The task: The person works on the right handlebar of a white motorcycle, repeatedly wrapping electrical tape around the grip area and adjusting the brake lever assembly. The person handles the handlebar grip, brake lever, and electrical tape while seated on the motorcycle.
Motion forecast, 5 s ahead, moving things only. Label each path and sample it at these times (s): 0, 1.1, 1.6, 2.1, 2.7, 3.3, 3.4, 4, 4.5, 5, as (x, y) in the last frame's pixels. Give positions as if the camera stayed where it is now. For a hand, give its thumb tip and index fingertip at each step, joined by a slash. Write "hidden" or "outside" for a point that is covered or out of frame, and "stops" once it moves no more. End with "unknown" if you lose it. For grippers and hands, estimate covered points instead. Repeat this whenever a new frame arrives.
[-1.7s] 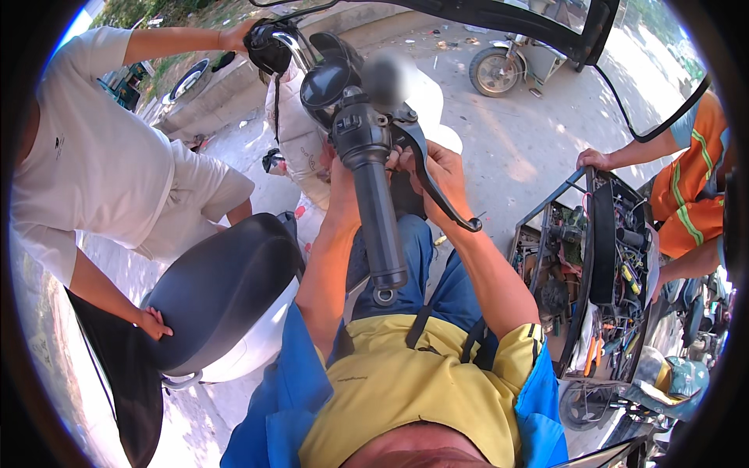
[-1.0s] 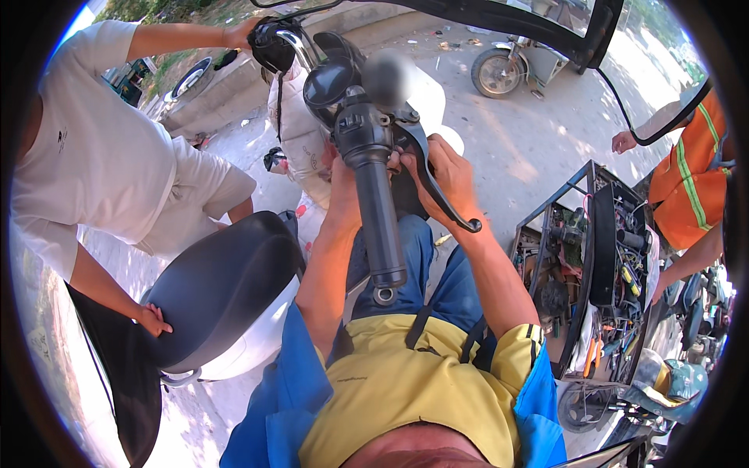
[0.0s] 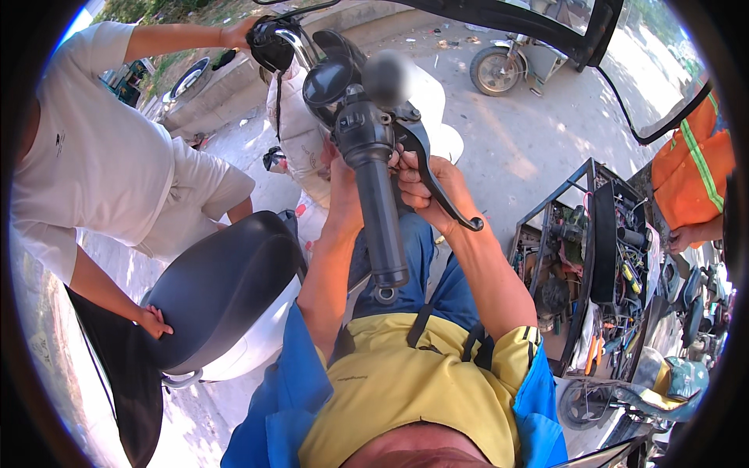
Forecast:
left hand: (394, 158)/(395, 151) (391, 155)/(393, 150) (395, 157)/(393, 152) (392, 160)/(389, 152) (389, 157)/(391, 150) (387, 157)/(389, 155) (390, 157)/(389, 153) (390, 159)/(391, 154) (395, 176)/(394, 168) (387, 307)/(382, 294)
right hand: (406, 155)/(408, 163) (411, 147)/(401, 156) (418, 152)/(416, 154) (405, 156)/(410, 158) (405, 152)/(404, 153) (414, 147)/(398, 150) (412, 148)/(398, 151) (406, 149)/(394, 155) (423, 147)/(417, 146) (449, 148)/(441, 142)

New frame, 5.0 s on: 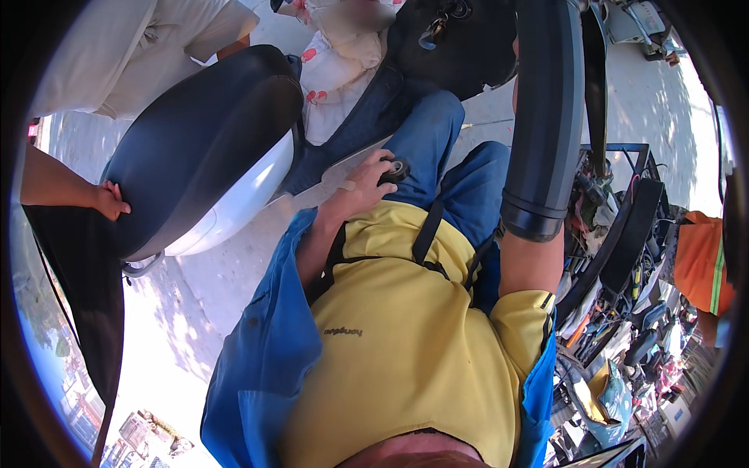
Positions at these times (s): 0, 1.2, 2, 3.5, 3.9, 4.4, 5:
roll of black electrical tape: (396, 171) hidden hidden (464, 182) (445, 190) stops
left hand: (393, 192)/(389, 174) (438, 179)/(435, 157) (441, 171)/(440, 153) (331, 211)/(338, 212) (281, 257)/(280, 258) (280, 262)/(279, 261) (278, 272)/(278, 269)
right hand: (571, 51)/(555, 37) (435, 183)/(448, 169) (447, 174)/(463, 164) (442, 200)/(459, 193) (427, 209)/(443, 200) stops

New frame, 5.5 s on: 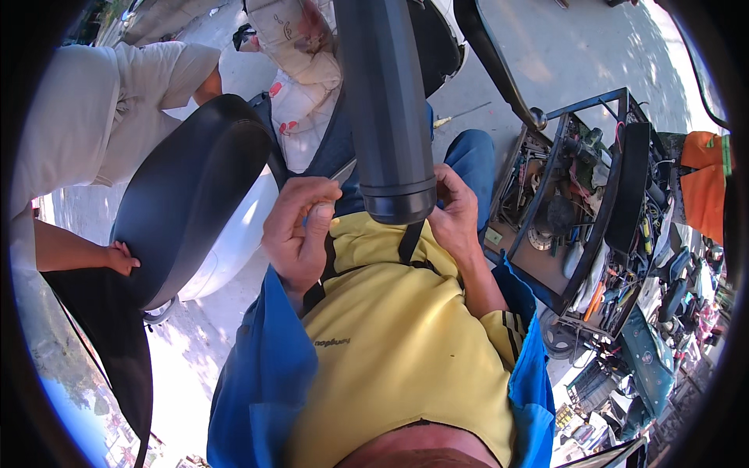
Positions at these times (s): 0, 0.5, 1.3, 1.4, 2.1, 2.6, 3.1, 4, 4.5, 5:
roll of black electrical tape: (415, 184) (418, 183) (418, 180) (419, 181) hidden hidden (407, 162) (388, 154) (400, 152) hidden
left hand: (321, 215)/(324, 189) (111, 360)/(58, 247) (139, 377)/(83, 297) (137, 382)/(79, 305) (116, 344)/(66, 273) (366, 184)/(350, 152) (381, 180)/(378, 167) (374, 190)/(371, 183) (398, 186)/(382, 160) (381, 176)/(383, 172)
right hand: (407, 196)/(422, 183) (408, 207)/(421, 194) (411, 204)/(425, 190) (412, 205)/(426, 192) (411, 199)/(426, 186) (408, 193)/(424, 177) (409, 195)/(410, 170) (397, 176)/(404, 159) (408, 173)/(413, 157) (394, 174)/(399, 163)

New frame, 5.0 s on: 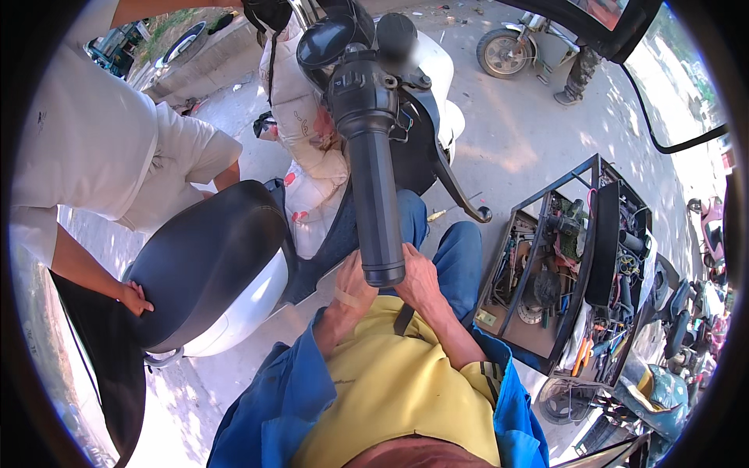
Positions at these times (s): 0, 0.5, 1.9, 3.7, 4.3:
left hand: (379, 266)/(380, 262) (380, 276)/(379, 269) (382, 243)/(371, 221) (396, 126)/(399, 119) (393, 129)/(398, 124)
right hand: (389, 263)/(394, 254) (390, 268)/(394, 264) (393, 243)/(395, 238) (432, 121)/(436, 119) (412, 126)/(422, 128)

